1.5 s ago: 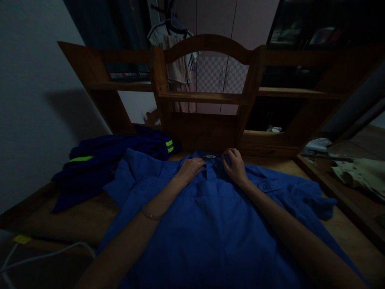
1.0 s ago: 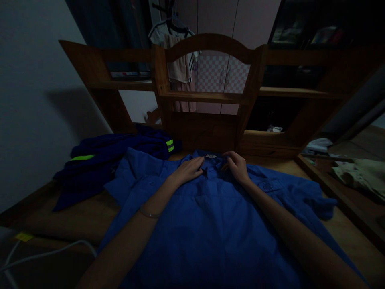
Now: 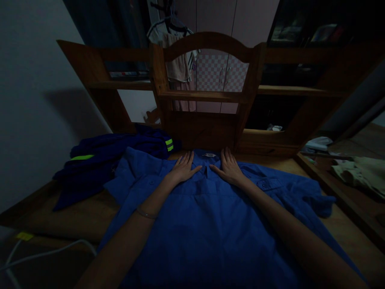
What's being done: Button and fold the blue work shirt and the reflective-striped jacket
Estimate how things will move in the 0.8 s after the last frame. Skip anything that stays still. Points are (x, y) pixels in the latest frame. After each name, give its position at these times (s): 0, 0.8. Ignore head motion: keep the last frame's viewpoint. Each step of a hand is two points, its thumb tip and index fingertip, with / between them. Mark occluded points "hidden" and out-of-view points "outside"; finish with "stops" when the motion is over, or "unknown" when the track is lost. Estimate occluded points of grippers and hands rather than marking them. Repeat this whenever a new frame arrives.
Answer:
left hand: (200, 168)/(193, 153) (169, 164)/(167, 158)
right hand: (213, 167)/(222, 150) (219, 159)/(224, 149)

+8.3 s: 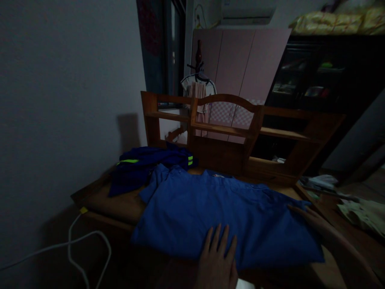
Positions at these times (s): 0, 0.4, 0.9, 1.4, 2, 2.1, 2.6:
blue work shirt: (221, 218) (195, 209) (188, 210) (180, 210) stops
left hand: (238, 267)/(239, 238) (230, 278)/(230, 255) unknown
right hand: (289, 201)/(287, 205) (215, 166)/(220, 155) (144, 217)/(147, 185) (203, 207)/(201, 194) (202, 220)/(207, 199) (202, 221)/(206, 200) (189, 186)/(190, 176)

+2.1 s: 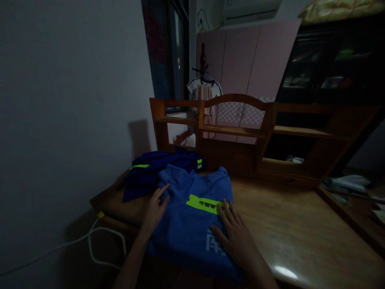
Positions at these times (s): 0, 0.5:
left hand: (169, 195)/(170, 185) (169, 207)/(161, 190)
right hand: (215, 228)/(218, 205) (200, 190)/(200, 180)

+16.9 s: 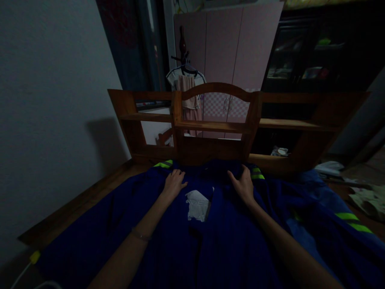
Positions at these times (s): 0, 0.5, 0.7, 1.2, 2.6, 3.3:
left hand: (189, 183)/(187, 174) (178, 188)/(184, 180) (180, 183)/(183, 173) (184, 181)/(188, 171) (179, 179)/(177, 183) (178, 179)/(177, 182)
right hand: (231, 172)/(240, 164) (245, 178)/(242, 171) (240, 179)/(240, 170) (234, 177)/(235, 178) (238, 172)/(238, 180) (237, 179)/(239, 185)

